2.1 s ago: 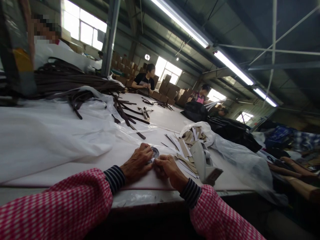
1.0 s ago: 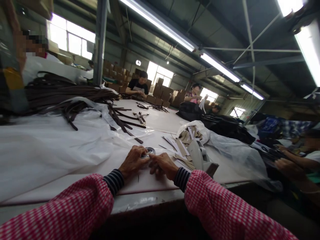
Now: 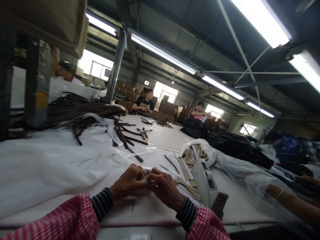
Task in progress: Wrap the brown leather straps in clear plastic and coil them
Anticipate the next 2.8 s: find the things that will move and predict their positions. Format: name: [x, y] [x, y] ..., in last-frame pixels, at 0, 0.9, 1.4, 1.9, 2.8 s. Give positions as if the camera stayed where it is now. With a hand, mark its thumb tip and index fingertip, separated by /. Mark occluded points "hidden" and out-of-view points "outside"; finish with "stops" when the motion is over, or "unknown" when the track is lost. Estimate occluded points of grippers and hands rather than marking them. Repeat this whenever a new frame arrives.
coiled strap in clear plastic: [147, 174] [140, 184] hidden hidden hidden
left hand: [146, 183]/[145, 183] [136, 194]/[138, 191] unknown
right hand: [149, 185]/[145, 185] [142, 196]/[141, 186] [145, 189]/[144, 192] [144, 192]/[143, 196] [142, 140]/[142, 139]

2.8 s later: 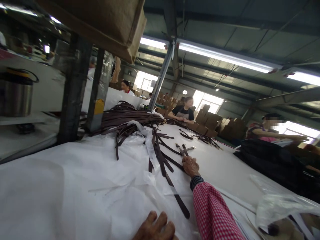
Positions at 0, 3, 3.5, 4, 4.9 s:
long brown leather strap: [169, 159] hidden hidden hidden outside
short brown strap with buckle: [185, 153] hidden hidden hidden outside

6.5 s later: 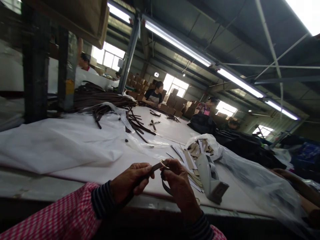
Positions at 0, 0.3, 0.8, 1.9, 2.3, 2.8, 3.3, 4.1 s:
long brown leather strap: [138, 181] [133, 191] [127, 183] [103, 189] [103, 188] [93, 191] [82, 197] [82, 191]
short brown strap with buckle: [166, 187] [164, 191] [134, 197] [107, 221] [106, 220] [98, 225] [90, 234] [86, 235]
left hand: [154, 165]/[153, 177] [152, 176]/[148, 185] [135, 173]/[137, 179] [101, 172]/[110, 164] [102, 174]/[112, 169] [91, 172]/[100, 166] [78, 171]/[88, 166] [88, 176]/[97, 173]
right hand: [162, 173]/[164, 163] [148, 186]/[150, 178] [128, 199]/[123, 194] [113, 215]/[109, 219] [111, 216]/[107, 221] [106, 224]/[101, 232] [95, 237]/outside [97, 233]/outside

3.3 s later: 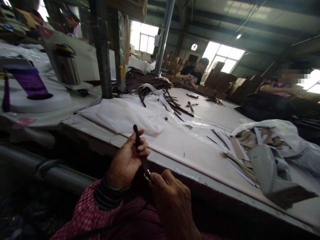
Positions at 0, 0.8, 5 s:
left hand: [137, 135]/[143, 132] [144, 139]/[150, 138] [223, 237]/[222, 220]
right hand: [152, 181]/[151, 182] [153, 179]/[150, 182] outside

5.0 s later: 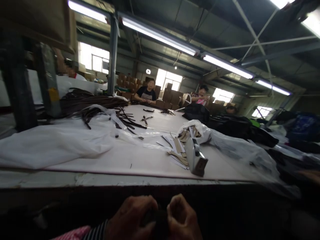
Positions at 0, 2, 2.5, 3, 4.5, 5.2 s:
long brown leather strap: hidden hidden hidden hidden [117, 138] [119, 146]
short brown strap with buckle: hidden hidden hidden hidden [118, 173] [131, 181]
clear plastic sleeve: hidden hidden hidden hidden [90, 205] [109, 193]

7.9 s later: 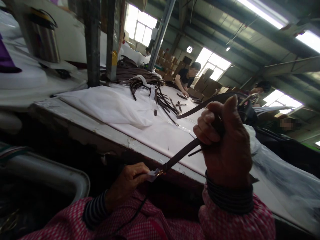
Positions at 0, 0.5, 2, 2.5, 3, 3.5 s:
long brown leather strap: [191, 112] [191, 114] [219, 125] [210, 127] [204, 129] [207, 129]
short brown strap with buckle: [182, 153] [183, 152] [226, 148] [207, 149] [206, 150] [212, 151]
clear plastic sleeve: [153, 175] [154, 176] [197, 157] [180, 158] [184, 159] [195, 158]
left hand: [152, 175]/[154, 179] [155, 175]/[157, 181] [208, 167]/[199, 154] [188, 162]/[183, 151] [193, 165]/[188, 156] [206, 169]/[201, 161]
right hand: [231, 92]/[208, 109] [229, 93]/[212, 109] [272, 103]/[239, 109] [235, 124]/[220, 127] [226, 132]/[216, 132] [232, 145]/[213, 142]

